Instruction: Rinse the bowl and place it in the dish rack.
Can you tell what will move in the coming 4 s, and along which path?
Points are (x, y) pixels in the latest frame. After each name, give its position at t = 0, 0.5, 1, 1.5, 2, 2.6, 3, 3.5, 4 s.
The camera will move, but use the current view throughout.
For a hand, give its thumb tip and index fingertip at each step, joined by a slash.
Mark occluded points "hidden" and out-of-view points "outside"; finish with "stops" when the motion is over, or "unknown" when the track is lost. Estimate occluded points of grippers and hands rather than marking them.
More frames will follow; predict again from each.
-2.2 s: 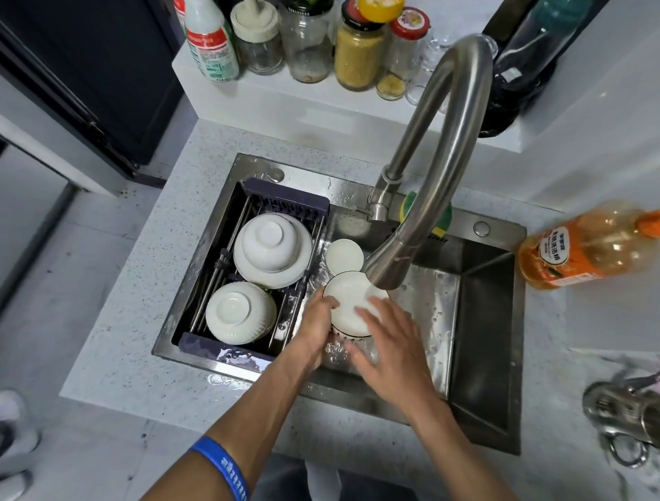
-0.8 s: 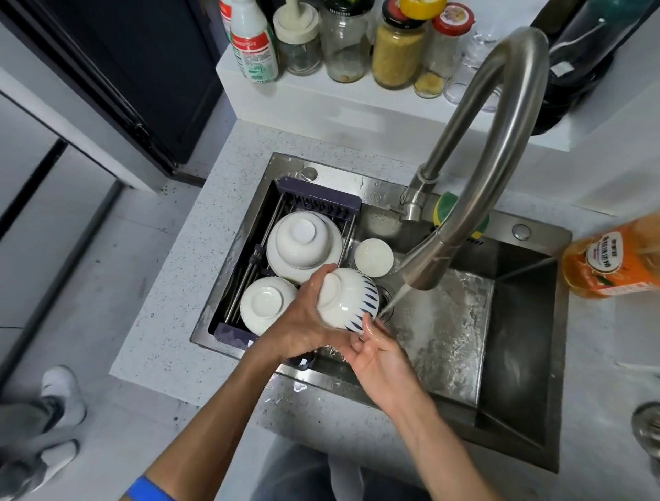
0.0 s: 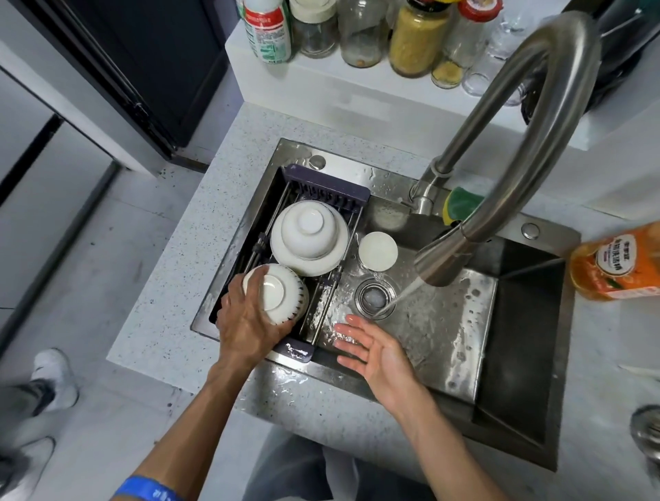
small white bowl with blue motif: (377, 251) (377, 251) (377, 251) (391, 321) (389, 292) (395, 294) (410, 286) (405, 289) (394, 288)
left hand: (297, 323)/(262, 268) (348, 296)/(341, 275) (379, 277)/(375, 268) (383, 333)/(384, 323) (373, 322)/(388, 319) (362, 292)/(368, 284) (361, 288)/(364, 280) (367, 289)/(369, 281) (373, 284)/(370, 274)
right hand: (359, 321)/(345, 319) (386, 323)/(373, 322) (417, 330)/(401, 325) (407, 332)/(400, 330) (393, 323)/(388, 299) (386, 325)/(391, 326) (394, 319)/(398, 318) (394, 319)/(396, 319) (400, 285)/(397, 291)

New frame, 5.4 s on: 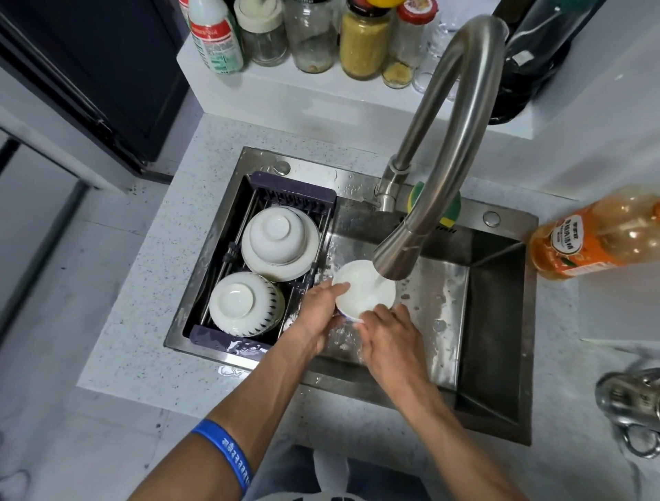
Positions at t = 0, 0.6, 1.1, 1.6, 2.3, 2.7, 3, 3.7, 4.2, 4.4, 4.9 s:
small white bowl with blue motif: (363, 290) (375, 298) (373, 299) (369, 286) (349, 275) (372, 284) (368, 284) (343, 286) (290, 222) (288, 222) (285, 223)
left hand: (347, 286)/(350, 281) (357, 297)/(362, 288) (338, 290)/(349, 288) (331, 293)/(340, 288) (319, 309)/(327, 302) (326, 308)/(333, 300) (349, 290)/(352, 289) (367, 296)/(335, 264) (304, 252)/(282, 198) stops
right hand: (361, 324)/(367, 322) (394, 357)/(388, 343) (368, 336)/(372, 332) (365, 319)/(367, 315) (356, 292)/(356, 285) (376, 314)/(376, 311) (367, 322)/(367, 315) (346, 310)/(340, 300) (363, 327)/(357, 323) (366, 327)/(360, 323) (367, 320)/(360, 319)

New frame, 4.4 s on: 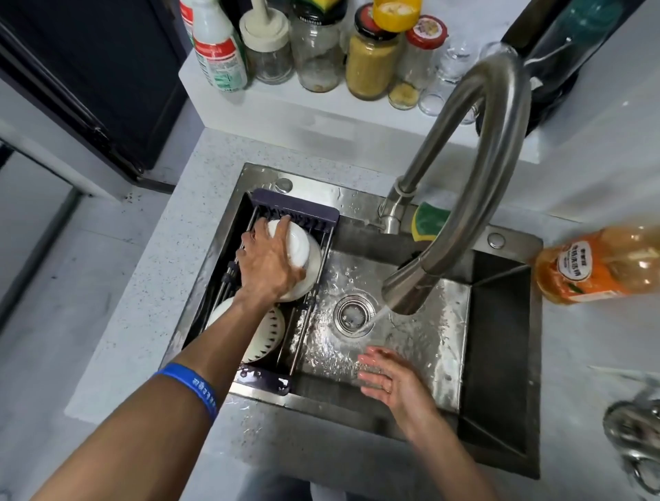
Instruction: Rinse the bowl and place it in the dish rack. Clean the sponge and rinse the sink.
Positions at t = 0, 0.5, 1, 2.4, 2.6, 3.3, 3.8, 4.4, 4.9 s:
green and yellow sponge: (431, 223) (431, 223) (431, 223) (431, 223) (453, 227) (356, 316) (370, 317) (372, 321) (368, 324)
left hand: (306, 272)/(283, 218) (303, 273)/(282, 218) (313, 261)/(273, 203) (383, 305)/(389, 310) (377, 293)/(382, 307) (335, 318)/(341, 317) (354, 324)/(363, 319) (341, 312)/(349, 304) (342, 318)/(348, 308)
right hand: (372, 356)/(365, 350) (373, 349)/(365, 345) (373, 335)/(363, 330) (427, 291)/(420, 285) (435, 248)/(431, 243) (354, 338)/(368, 315) (373, 332)/(387, 316) (387, 317)/(371, 316) (380, 317)/(367, 313)

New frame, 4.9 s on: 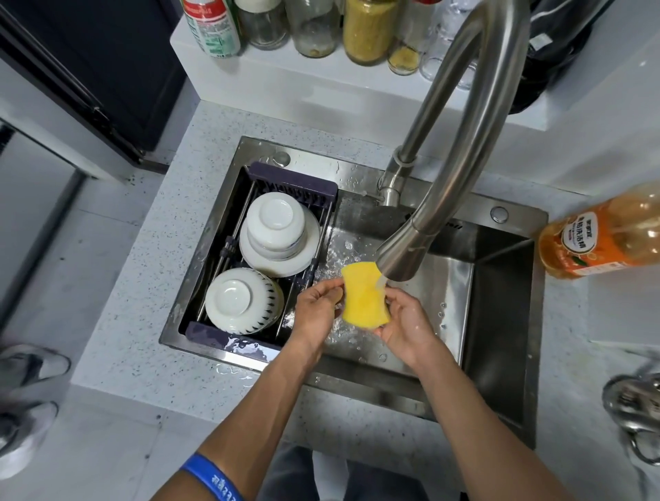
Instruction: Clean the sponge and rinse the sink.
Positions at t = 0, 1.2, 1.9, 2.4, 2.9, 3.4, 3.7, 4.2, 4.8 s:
green and yellow sponge: (364, 294) (394, 292) (420, 186) (439, 200) stops
steel faucet with pull-out spray head: (405, 251) (405, 251) (405, 251) (405, 251) (401, 261) (351, 242) (302, 188) (292, 162) (363, 203)
left hand: (339, 290)/(345, 281) (375, 294)/(378, 295) (371, 298)/(373, 294) (366, 271)/(379, 278) (371, 276)/(381, 282) (309, 289)/(319, 291) (281, 286)/(288, 289) (254, 275)/(262, 270) (273, 278)/(284, 273)
right hand: (377, 289)/(364, 285) (387, 296)/(398, 267) (425, 207)/(424, 200) (363, 266)/(362, 274) (391, 228)/(407, 243) (346, 230)/(361, 222) (299, 182)/(318, 184) (288, 157)/(304, 162) (357, 206)/(366, 214)

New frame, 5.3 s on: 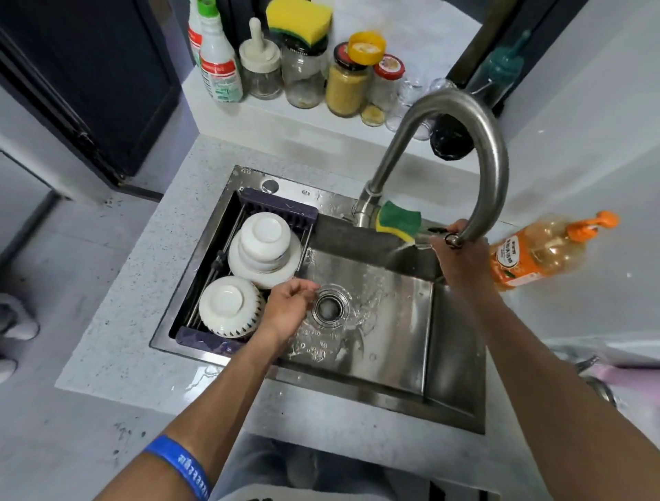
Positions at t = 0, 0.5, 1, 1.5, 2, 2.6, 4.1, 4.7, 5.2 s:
steel faucet with pull-out spray head: (433, 240) (463, 260) (470, 297) (434, 322) (371, 317) (315, 301) (349, 278) (353, 286) (356, 289)
left hand: (310, 291)/(318, 290) (333, 300)/(342, 300) (330, 302)/(338, 302) (314, 309)/(324, 308) (285, 313)/(292, 311) (244, 343)/(251, 346) (231, 308)/(214, 287) (269, 310)/(261, 277) (277, 316)/(274, 284)
right hand: (433, 237)/(441, 244) (461, 257)/(468, 254) (456, 280)/(463, 278) (419, 307)/(429, 312) (373, 302)/(379, 312) (317, 291)/(318, 301) (352, 274)/(359, 275) (354, 278)/(361, 279) (356, 282)/(364, 286)

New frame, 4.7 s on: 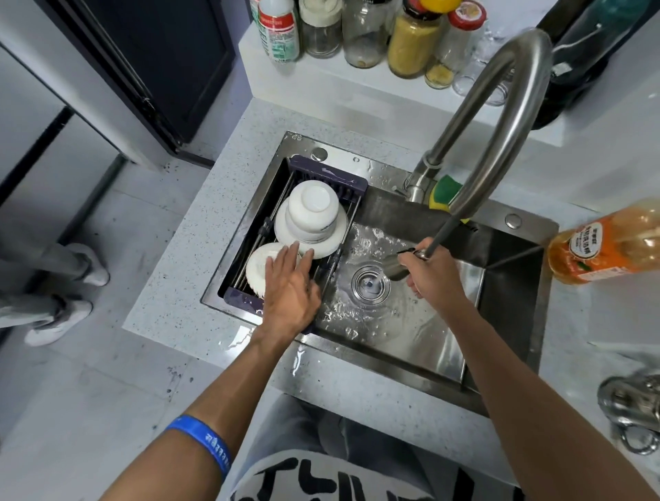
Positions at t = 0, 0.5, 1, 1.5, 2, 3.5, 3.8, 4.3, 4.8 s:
steel faucet with pull-out spray head: (402, 263) (405, 267) (411, 234) (459, 245) (465, 269) (419, 240) (424, 230) (415, 235) (415, 235)
left hand: (314, 279)/(308, 246) (321, 286)/(320, 254) (319, 288)/(320, 261) (343, 294)/(349, 263) (352, 302)/(355, 271) (348, 303)/(354, 279) (345, 300)/(351, 278) (372, 266)/(383, 267) (395, 228)/(403, 245)
right hand: (404, 254)/(411, 256) (406, 260)/(414, 264) (408, 237)/(415, 234) (448, 244)/(458, 241) (455, 262)/(462, 265) (414, 215)/(418, 227) (423, 200)/(426, 209) (416, 253)/(398, 248) (388, 243)/(378, 243)

